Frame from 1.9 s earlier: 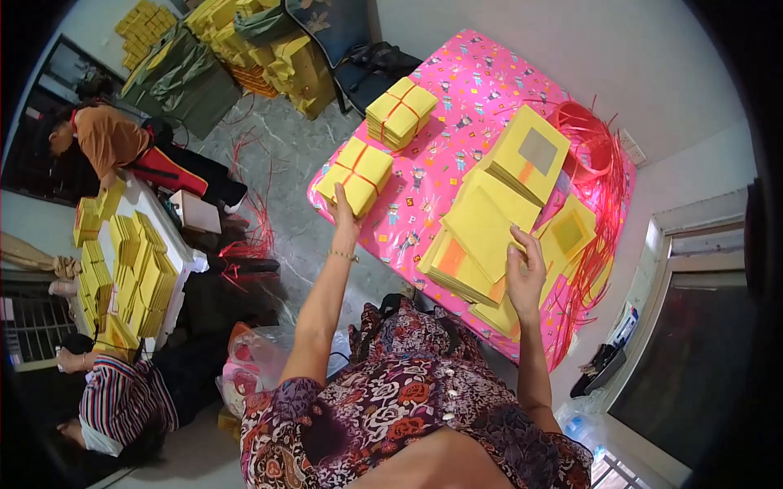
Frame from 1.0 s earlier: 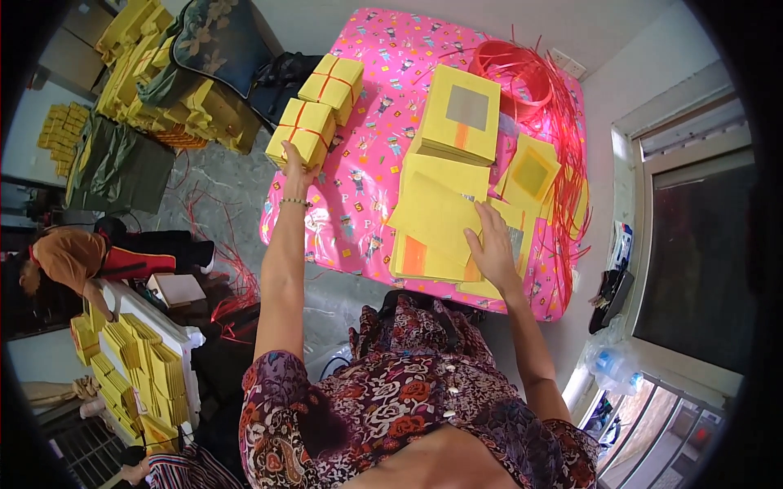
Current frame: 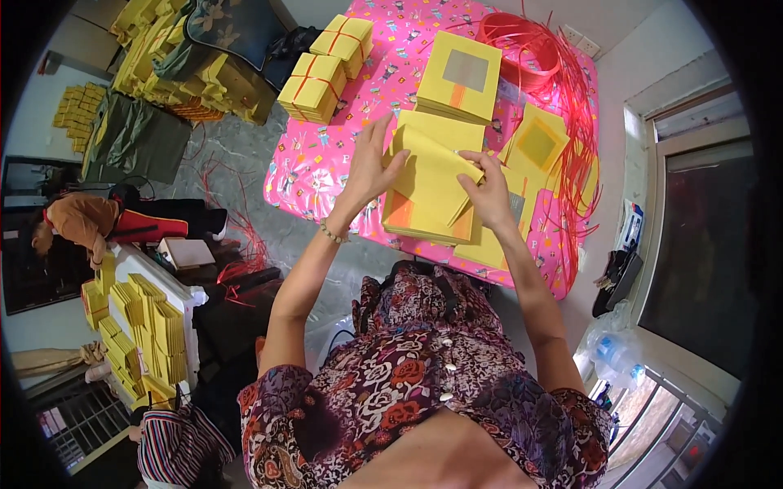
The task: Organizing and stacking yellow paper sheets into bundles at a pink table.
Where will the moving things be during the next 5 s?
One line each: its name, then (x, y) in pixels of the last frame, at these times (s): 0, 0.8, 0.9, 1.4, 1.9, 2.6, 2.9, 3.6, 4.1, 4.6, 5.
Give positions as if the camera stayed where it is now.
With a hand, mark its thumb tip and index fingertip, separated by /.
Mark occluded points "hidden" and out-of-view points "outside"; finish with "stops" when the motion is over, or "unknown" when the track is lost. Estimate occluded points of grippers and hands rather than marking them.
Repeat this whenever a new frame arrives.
yellow paper sheets: (432, 175) (314, 169) (321, 191) (349, 194) stops
yellow paper sheets with silver foil: hidden (434, 171) (434, 171) (434, 171) (439, 166) (434, 165) (432, 164) (432, 142) (427, 139) stops
left hand: (405, 151)/(391, 113) (300, 183)/(305, 175) (309, 204)/(313, 199) (343, 206)/(343, 204) (347, 199)/(342, 191) (385, 214)/(383, 209) (384, 211)/(382, 208) (452, 199)/(457, 165) (460, 186)/(456, 147) (460, 190)/(451, 150) (459, 191)/(451, 152)
right hand: (461, 176)/(467, 152) (445, 195)/(446, 175) (451, 227)/(454, 205) (454, 235)/(456, 222) (457, 220)/(460, 221) (452, 217)/(453, 217) (450, 216)/(451, 216) (461, 130)/(466, 133) (439, 118)/(443, 115) (433, 125)/(435, 115) (434, 124)/(431, 113)

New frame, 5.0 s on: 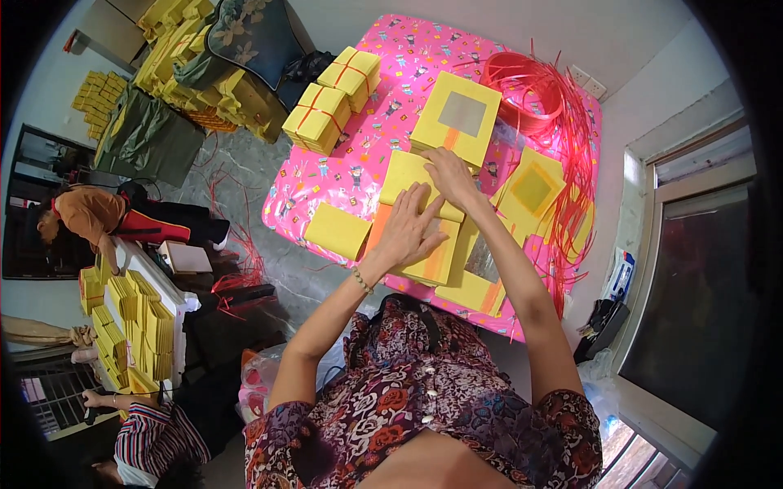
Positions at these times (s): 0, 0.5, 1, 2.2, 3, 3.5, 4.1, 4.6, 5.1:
yellow paper sheets with silver foil: (416, 183) (418, 182) (420, 182) (426, 185) (427, 184) (428, 182) (404, 183) (336, 229) (342, 230)
left hand: (444, 234)/(439, 195) (441, 239)/(435, 199) (438, 241)/(430, 202) (434, 248)/(418, 204) (417, 249)/(412, 206) (410, 224)/(404, 194) (381, 184)/(362, 180) (323, 238)/(314, 233) (329, 236)/(319, 234)
right hand: (426, 166)/(425, 154) (427, 166)/(426, 155) (426, 167)/(425, 155) (440, 243)/(435, 211) (431, 245)/(428, 212) (440, 222)/(437, 199) (412, 226)/(409, 210) (440, 251)/(438, 243) (435, 257)/(436, 244)

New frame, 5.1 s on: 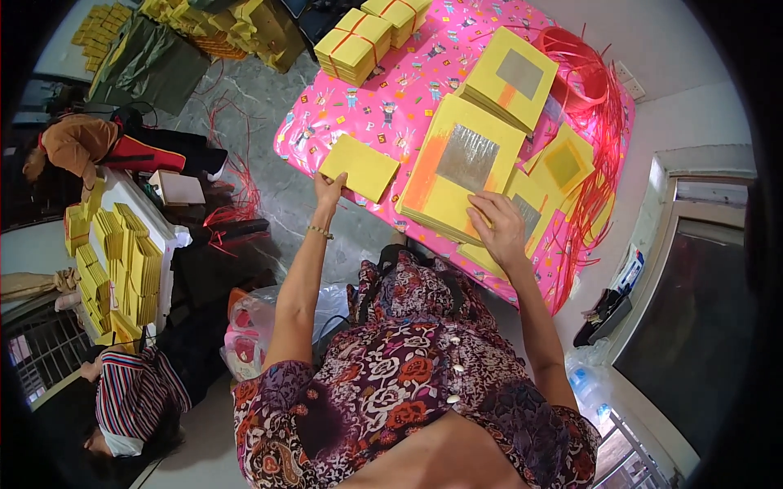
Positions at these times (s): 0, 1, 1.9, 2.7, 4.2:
left hand: (344, 173)/(333, 169) (414, 209)/(410, 177) (414, 208)/(411, 181) (410, 190)/(403, 178) (416, 195)/(407, 182)
right hand: (472, 213)/(475, 199) (470, 217)/(471, 216) (464, 208)/(467, 209) (451, 224)/(459, 202) (456, 220)/(466, 205)

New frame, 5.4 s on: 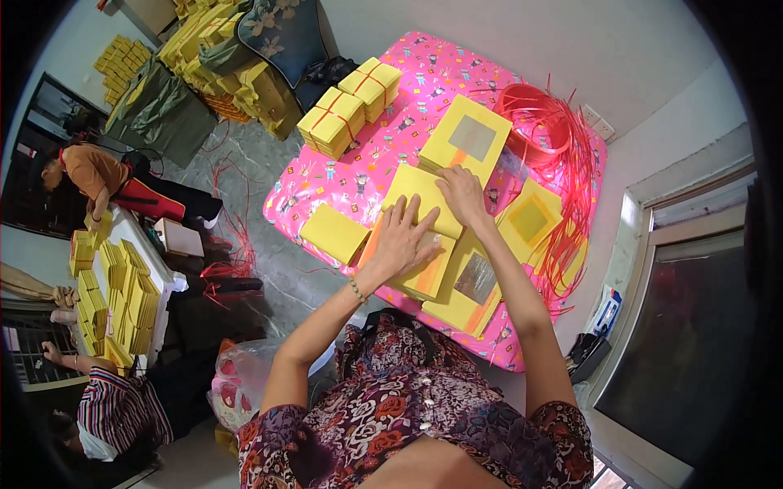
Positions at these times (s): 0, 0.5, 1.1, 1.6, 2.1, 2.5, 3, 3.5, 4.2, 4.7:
yellow paper sheets with silver foil: (420, 198) (420, 196) (424, 197) (435, 201) (435, 202) (433, 200) (430, 198) (428, 200) (415, 207) (317, 211)
left hand: (437, 245)/(436, 209) (438, 252)/(434, 212) (433, 255)/(432, 216) (430, 264)/(423, 222) (428, 266)/(420, 221) (415, 259)/(410, 218) (407, 262)/(402, 219) (406, 261)/(403, 215) (417, 210)/(410, 210) (322, 211)/(320, 202)
right hand: (439, 184)/(442, 175) (432, 184)/(432, 174) (431, 185)/(430, 173) (435, 187)/(436, 171) (434, 261)/(434, 228) (430, 261)/(432, 226) (421, 264)/(419, 227) (423, 257)/(419, 224) (428, 232)/(426, 217) (427, 268)/(422, 254)

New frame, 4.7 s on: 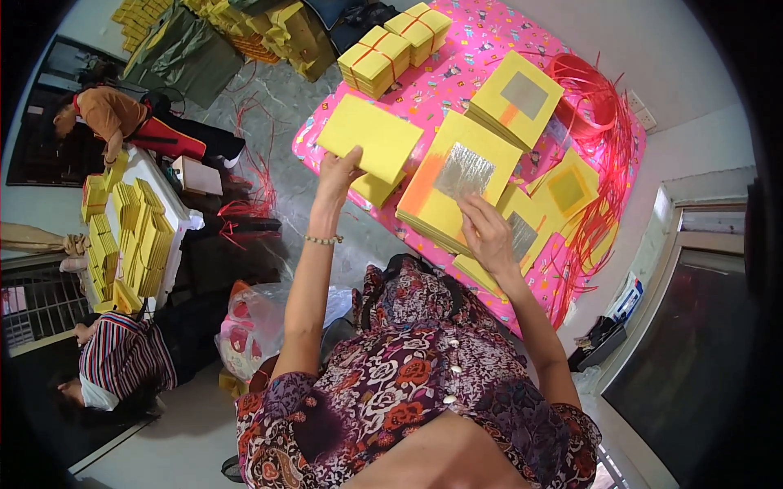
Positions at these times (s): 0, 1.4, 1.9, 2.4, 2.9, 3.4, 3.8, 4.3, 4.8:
yellow paper sheets with silver foil: (369, 137) (378, 166) stops
yellow paper sheets with silver foil: (460, 175) (460, 175) (459, 172) (461, 170) (460, 171) (468, 161) (469, 148) (464, 148) (462, 147)
left hand: (359, 148)/(357, 139) (373, 172)/(360, 160) (410, 216)/(413, 193) (408, 214)/(412, 193) (409, 214)/(412, 194) (428, 180)/(421, 152) (477, 205)/(487, 166) (477, 203)/(486, 166) (476, 198)/(484, 165)
right hand: (467, 220)/(465, 204) (458, 241)/(464, 227) (463, 227)/(462, 225) (462, 225)/(462, 224) (462, 225)/(462, 224) (487, 182)/(488, 182) (501, 139)/(504, 143) (477, 133)/(479, 125) (473, 132)/(476, 123)

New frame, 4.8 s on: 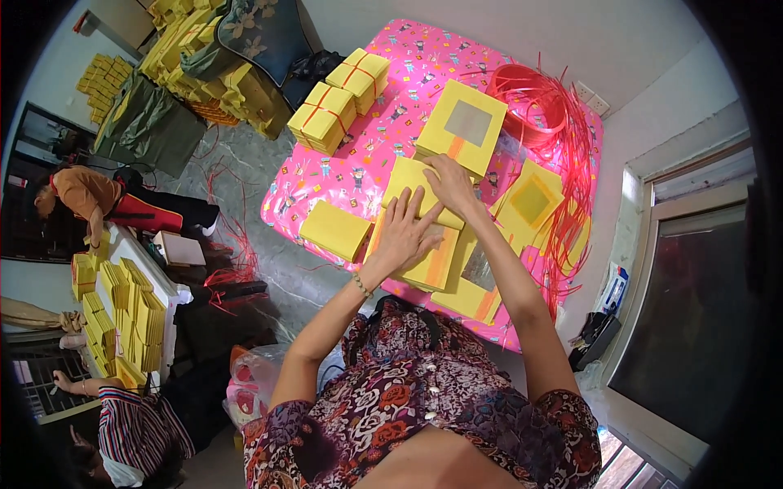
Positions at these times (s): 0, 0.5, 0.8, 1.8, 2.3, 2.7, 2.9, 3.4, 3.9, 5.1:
yellow paper sheets with silver foil: (418, 188) (422, 190) (419, 190) (427, 192) (428, 191) (428, 189) (431, 189) (422, 187) (322, 203) (338, 228)
left hand: (439, 236)/(441, 202) (442, 244)/(433, 207) (437, 248)/(428, 210) (407, 243)/(407, 210) (402, 243)/(411, 213) (399, 235)/(409, 210) (389, 204)/(395, 191) (416, 205)/(415, 209) (313, 218)/(310, 213) (330, 238)/(308, 234)
right hand: (426, 171)/(427, 161) (425, 173)/(427, 163) (423, 173)/(425, 163) (437, 249)/(432, 215) (429, 256)/(421, 222) (431, 247)/(422, 219) (436, 234)/(429, 212) (429, 222)/(427, 211) (439, 248)/(438, 229) (427, 283)/(429, 262)

